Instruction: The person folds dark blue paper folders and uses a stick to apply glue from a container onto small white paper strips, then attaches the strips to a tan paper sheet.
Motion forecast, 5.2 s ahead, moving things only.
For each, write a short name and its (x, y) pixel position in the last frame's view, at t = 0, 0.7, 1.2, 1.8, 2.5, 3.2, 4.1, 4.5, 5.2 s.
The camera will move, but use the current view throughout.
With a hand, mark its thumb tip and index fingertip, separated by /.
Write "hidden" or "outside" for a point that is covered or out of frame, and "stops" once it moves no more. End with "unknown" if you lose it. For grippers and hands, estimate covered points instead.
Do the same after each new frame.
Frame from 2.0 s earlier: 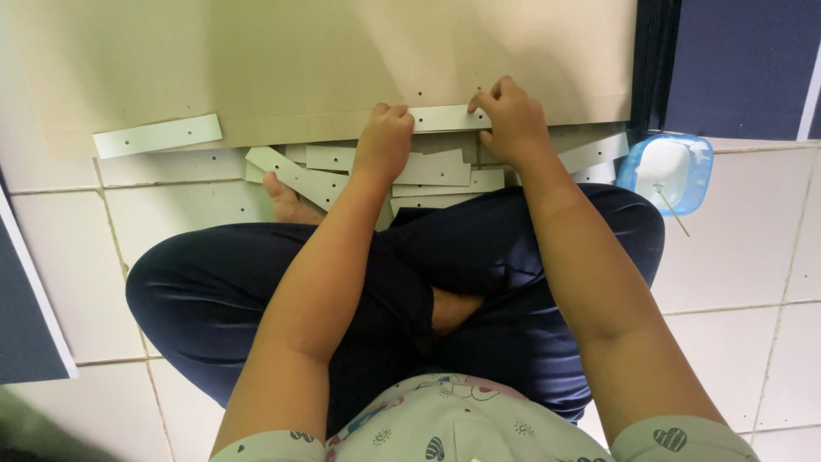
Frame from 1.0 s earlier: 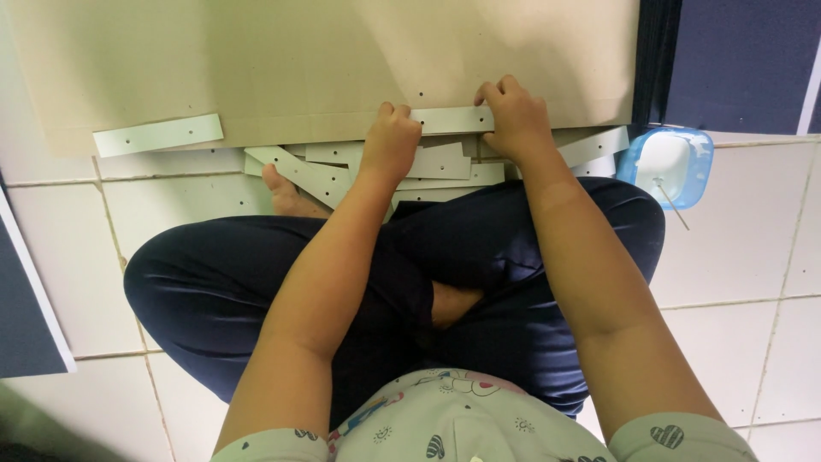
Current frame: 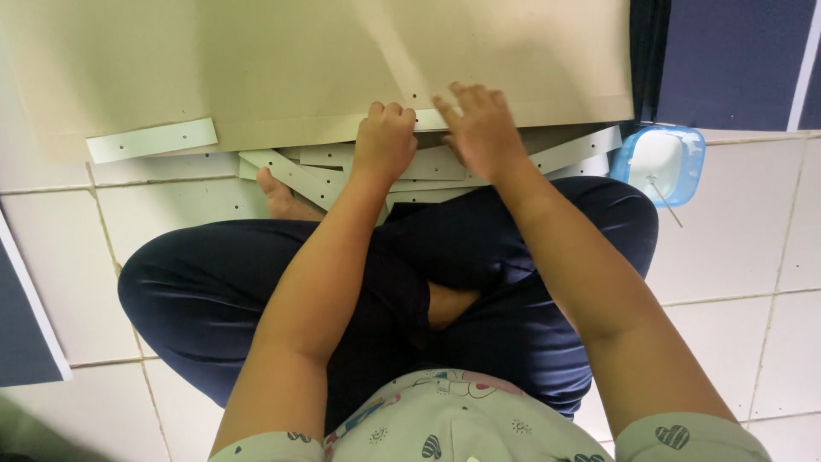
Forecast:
left hand: (405, 137)/(404, 127) (406, 128)/(407, 127) (410, 138)/(407, 116) (402, 136)/(403, 118) (403, 136)/(402, 114) (400, 136)/(392, 119) (413, 114)/(395, 60) (412, 112)/(385, 57) (390, 108)/(391, 96)
right hand: (448, 140)/(435, 97) (464, 120)/(459, 112) (495, 134)/(495, 115) (492, 133)/(487, 109) (494, 131)/(488, 114) (490, 113)/(503, 105) (465, 111)/(518, 79) (462, 112)/(511, 80) (405, 110)/(409, 104)

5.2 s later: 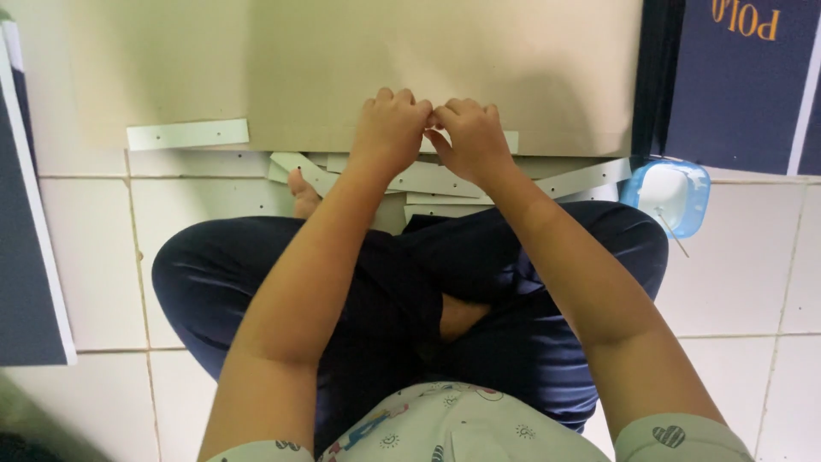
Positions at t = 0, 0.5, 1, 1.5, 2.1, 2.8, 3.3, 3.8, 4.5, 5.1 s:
white paper strip with two holes: (187, 133) (187, 133) (201, 142) (225, 139) (581, 286) (659, 314) (704, 295) (700, 293) (695, 291) (675, 300)
thin glue applicator stick: (673, 234) (673, 234) (673, 234) (673, 234) (673, 234) (673, 234) (709, 229) (693, 198) (714, 211) (707, 315)
left hand: (417, 131)/(420, 120) (213, 155)/(214, 138) (176, 161)/(184, 136) (202, 159)/(202, 122) (532, 289)/(537, 282) (614, 299)/(621, 299) (662, 292)/(664, 277) (655, 291)/(661, 278) (653, 289)/(658, 279) (625, 293)/(641, 286)
right hand: (432, 133)/(436, 128) (257, 123)/(260, 125) (232, 147)/(218, 122) (262, 152)/(244, 124) (639, 269)/(635, 261) (681, 282)/(707, 276) (729, 234)/(722, 235) (720, 199)/(709, 203) (766, 223)/(749, 232) (760, 327)/(752, 327)

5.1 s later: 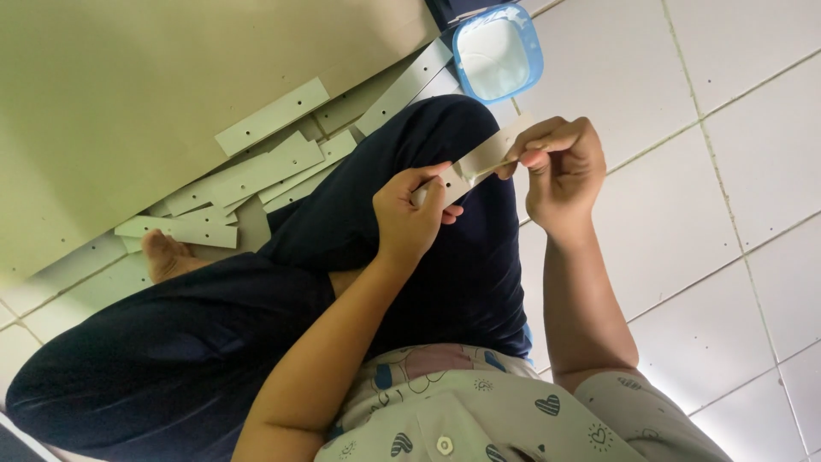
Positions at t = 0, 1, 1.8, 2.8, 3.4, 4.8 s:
thin glue applicator stick: (503, 163) (493, 172) (463, 207) (506, 167) (500, 178) (491, 177)
right hand: (529, 152)/(536, 153) (501, 169)/(510, 178) (439, 215)/(459, 240) (533, 147)/(544, 168) (511, 161)/(525, 187) (507, 161)/(524, 183)

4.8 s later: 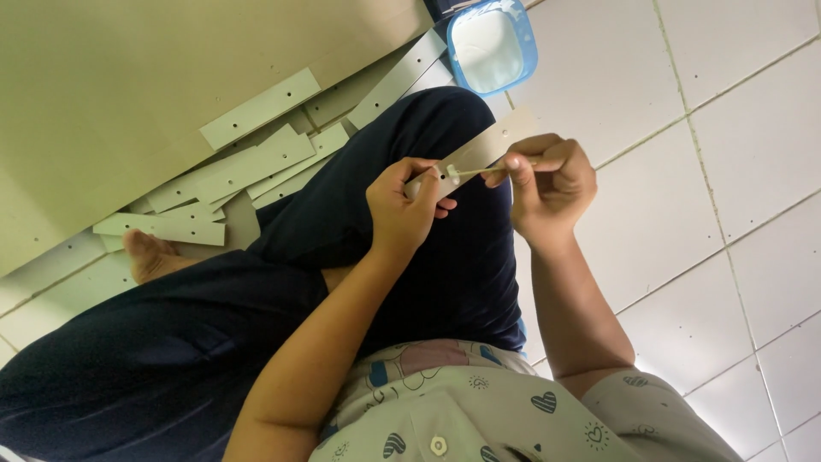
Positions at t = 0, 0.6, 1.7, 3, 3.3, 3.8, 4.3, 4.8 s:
thin glue applicator stick: (491, 169) (483, 163) (503, 151) (538, 130) (490, 159) (541, 133) (529, 137) (529, 129)
right hand: (508, 153)/(525, 175) (484, 146)/(508, 172) (508, 137)/(530, 159) (569, 104)/(582, 124) (507, 134)/(524, 151) (562, 117)/(579, 139) (540, 122)/(560, 145) (544, 108)/(559, 135)

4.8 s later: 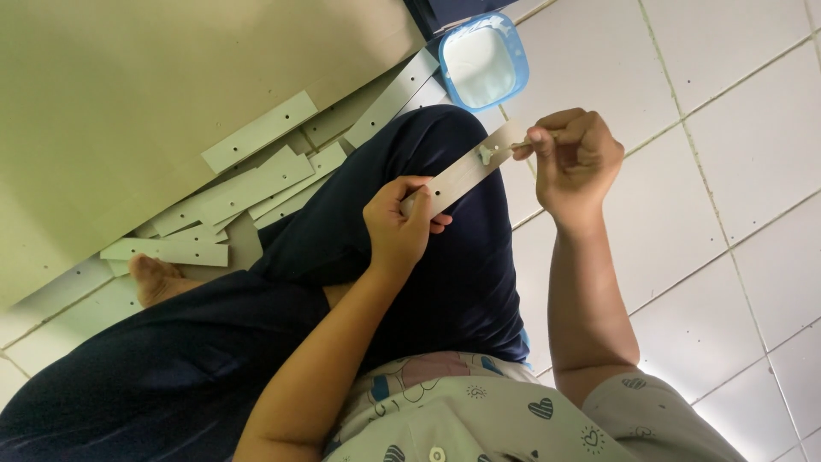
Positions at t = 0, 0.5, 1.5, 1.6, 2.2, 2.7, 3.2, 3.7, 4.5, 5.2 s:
thin glue applicator stick: (518, 146) (521, 137) (522, 138) (520, 137) (503, 149) (510, 153) (504, 166) (529, 139) (531, 133) (534, 108)
right hand: (532, 125)/(548, 150) (533, 115)/(553, 140) (529, 122)/(551, 144) (525, 120)/(545, 143) (506, 128)/(529, 148) (520, 134)/(542, 152) (508, 150)/(528, 168) (552, 118)/(565, 136) (575, 100)/(580, 118) (586, 93)/(592, 101)

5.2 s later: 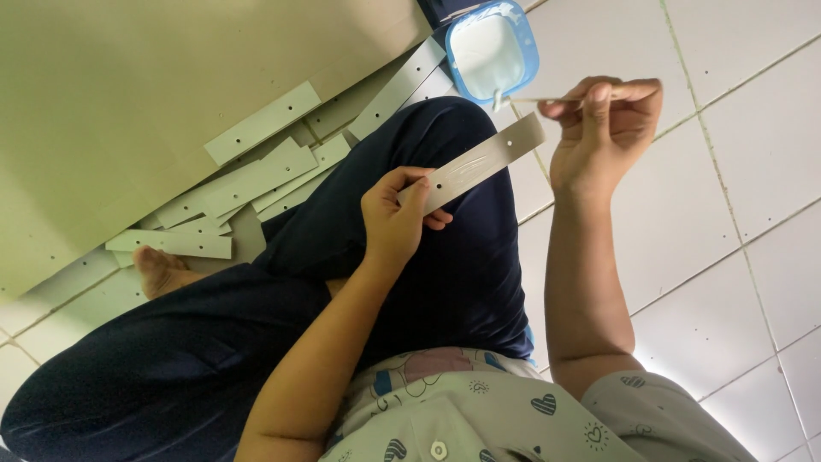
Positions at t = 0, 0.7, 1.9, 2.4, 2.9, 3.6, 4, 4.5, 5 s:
white paper strip with two holes: (473, 166) (460, 135) (35, 243) outside (4, 281) (28, 270) stops
thin glue applicator stick: (545, 100) (499, 84) (314, 150) hidden hidden hidden hidden hidden hidden
left hand: (426, 180)/(438, 179) (409, 147)/(424, 150) outside outside outside outside outside outside outside
right hand: (601, 85)/(606, 93) (514, 86)/(529, 78) (160, 174)/(150, 167) outside (66, 256)/(40, 238) (92, 244)/(65, 230) stops

